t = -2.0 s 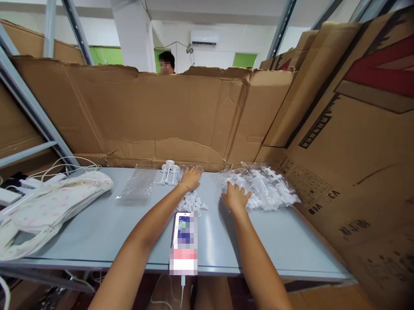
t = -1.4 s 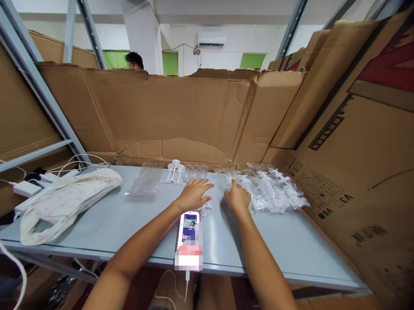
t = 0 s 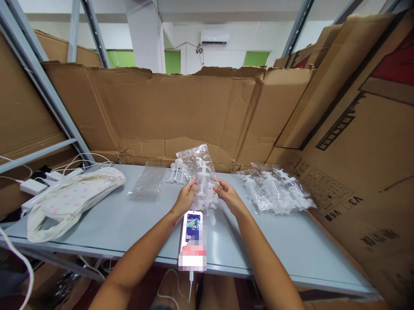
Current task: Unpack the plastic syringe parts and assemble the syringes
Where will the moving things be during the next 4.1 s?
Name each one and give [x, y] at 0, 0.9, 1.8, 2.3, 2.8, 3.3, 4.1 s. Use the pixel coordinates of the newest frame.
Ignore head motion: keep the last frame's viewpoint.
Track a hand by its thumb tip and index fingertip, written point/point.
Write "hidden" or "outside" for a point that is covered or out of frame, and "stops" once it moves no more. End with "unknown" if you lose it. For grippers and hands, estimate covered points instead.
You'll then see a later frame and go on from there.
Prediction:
clear plastic bag: [199, 175] [207, 175] [213, 171] [211, 169] [190, 177] [199, 177] [209, 174]
clear syringe with white plunger: [204, 178] [207, 181] [212, 173] [209, 172] [191, 183] [202, 180] [213, 177]
bunch of small white nozzle tips: hidden hidden hidden hidden [209, 197] [218, 193] [228, 190]
left hand: [199, 185]/[198, 177] [192, 184]/[195, 183] [195, 185]/[194, 193] [191, 181]/[192, 183] [185, 176]/[184, 169] [188, 178]/[186, 167] [183, 178]/[183, 178]
right hand: [214, 187]/[211, 179] [205, 190]/[208, 180] [215, 182]/[215, 174] [209, 191]/[213, 171] [221, 188]/[210, 176] [219, 185]/[212, 177] [228, 180]/[227, 183]

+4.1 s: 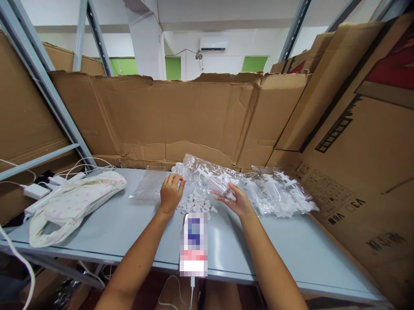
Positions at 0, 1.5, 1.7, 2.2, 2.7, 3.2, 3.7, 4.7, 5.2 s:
clear plastic bag: [209, 177] [204, 183] [204, 184] [205, 182] [206, 187] [207, 189] [208, 190] [208, 175] [212, 174]
clear syringe with white plunger: [213, 180] [209, 186] [210, 188] [210, 185] [209, 191] [206, 192] [203, 195] [182, 170] [155, 174]
left hand: [184, 181]/[184, 181] [178, 178]/[178, 179] [173, 176]/[173, 179] [168, 172]/[169, 170] [175, 176]/[178, 177] [182, 190]/[188, 181] [188, 196]/[192, 187] [149, 167]/[155, 170] [117, 181]/[129, 181]
right hand: [228, 183]/[227, 186] [223, 187]/[221, 188] [224, 187]/[223, 188] [228, 186]/[230, 187] [227, 188]/[224, 186] [226, 189]/[222, 185] [225, 191]/[220, 182] [234, 184]/[228, 175] [235, 183]/[228, 176]

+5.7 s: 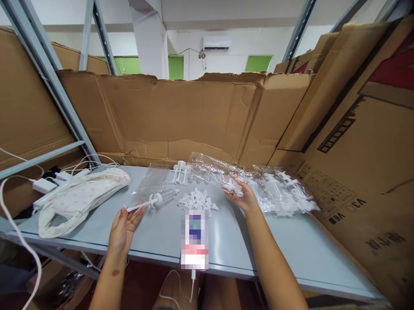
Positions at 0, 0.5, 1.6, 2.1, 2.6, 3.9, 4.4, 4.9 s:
clear plastic bag: [215, 173] [216, 173] [212, 181] [216, 170] [214, 172] [225, 171] [227, 170] [223, 169]
clear syringe with white plunger: [155, 201] [163, 202] [156, 199] stops
bunch of small white nozzle tips: [233, 187] [232, 187] [226, 193] [229, 178] [215, 183] [226, 180] [228, 180] [219, 182]
left hand: [128, 207]/[132, 210] [142, 217]/[139, 222] [189, 169]/[194, 169] [185, 171]/[193, 167] [191, 174]/[198, 172] [195, 200]/[197, 194] [197, 184]/[197, 182] [201, 185]/[204, 183]
right hand: [236, 180]/[231, 175] [234, 180]/[231, 176] [230, 185]/[222, 177] [241, 182]/[232, 182] [220, 185]/[222, 176] [234, 180]/[237, 171] [235, 180]/[239, 171] [228, 181]/[230, 170]

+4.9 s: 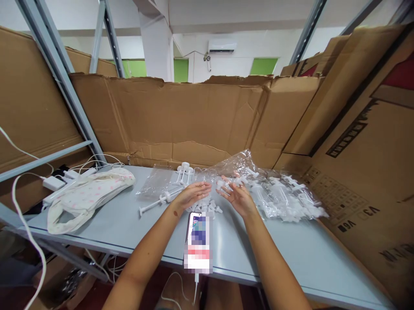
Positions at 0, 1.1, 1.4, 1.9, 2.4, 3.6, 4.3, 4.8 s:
clear plastic bag: [228, 171] [230, 170] [235, 169] [235, 169] [234, 169] [231, 169] [230, 163] [235, 167]
bunch of small white nozzle tips: [224, 184] [227, 185] [234, 183] [234, 183] [232, 183] [221, 187] [213, 193] [208, 194]
left hand: [206, 186]/[209, 185] [206, 194]/[207, 188] [198, 193]/[200, 190] [199, 199]/[199, 194] [196, 176]/[201, 173] [200, 179]/[209, 178] [203, 182]/[211, 181] [204, 183]/[211, 184]
right hand: [233, 184]/[235, 173] [239, 180]/[240, 171] [246, 179]/[247, 171] [246, 179]/[247, 171] [244, 180]/[245, 170] [233, 184]/[241, 168] [231, 187]/[248, 168] [233, 183]/[236, 173]

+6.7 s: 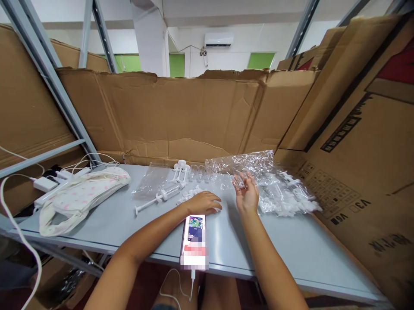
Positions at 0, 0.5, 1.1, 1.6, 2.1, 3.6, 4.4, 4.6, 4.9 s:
clear plastic bag: [240, 164] [241, 166] [203, 199] [203, 214] [203, 212] [208, 177] [208, 164] [209, 161] [214, 162]
left hand: [219, 213]/[223, 213] [216, 189]/[218, 191] [188, 168]/[196, 175] [200, 180]/[196, 183] [194, 175]/[195, 181] [197, 180]/[198, 184] [195, 180]/[196, 183] [194, 179]/[195, 178] [197, 186]/[199, 181]
right hand: [247, 179]/[249, 173] [246, 178]/[248, 172] [218, 193]/[210, 183] [223, 181]/[222, 187] [225, 181]/[223, 184] [225, 182]/[221, 179] [218, 187]/[217, 181] [219, 185]/[220, 178] [223, 184]/[227, 173]

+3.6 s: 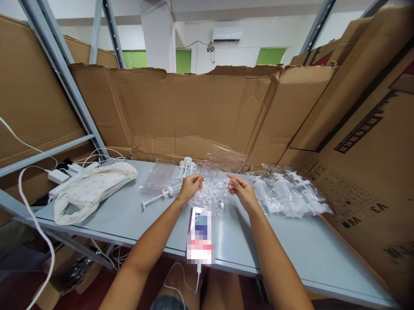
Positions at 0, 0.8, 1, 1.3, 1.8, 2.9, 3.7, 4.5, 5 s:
clear plastic bag: [215, 175] [215, 162] [216, 159] [222, 160] [213, 167] [212, 172] [210, 178] [217, 169] [197, 160]
left hand: [204, 177]/[204, 181] [202, 177]/[202, 180] [201, 176]/[201, 175] [204, 183]/[206, 178] [206, 178]/[206, 180] [204, 181]/[204, 179] [198, 182]/[197, 171] [199, 183]/[200, 179] [185, 169]/[182, 160]
right hand: [232, 180]/[228, 177] [226, 185]/[224, 179] [226, 183]/[227, 176] [230, 182]/[234, 171] [231, 179]/[225, 175] [224, 184]/[226, 179] [225, 185]/[231, 176] [225, 188]/[227, 170] [226, 185]/[229, 168]

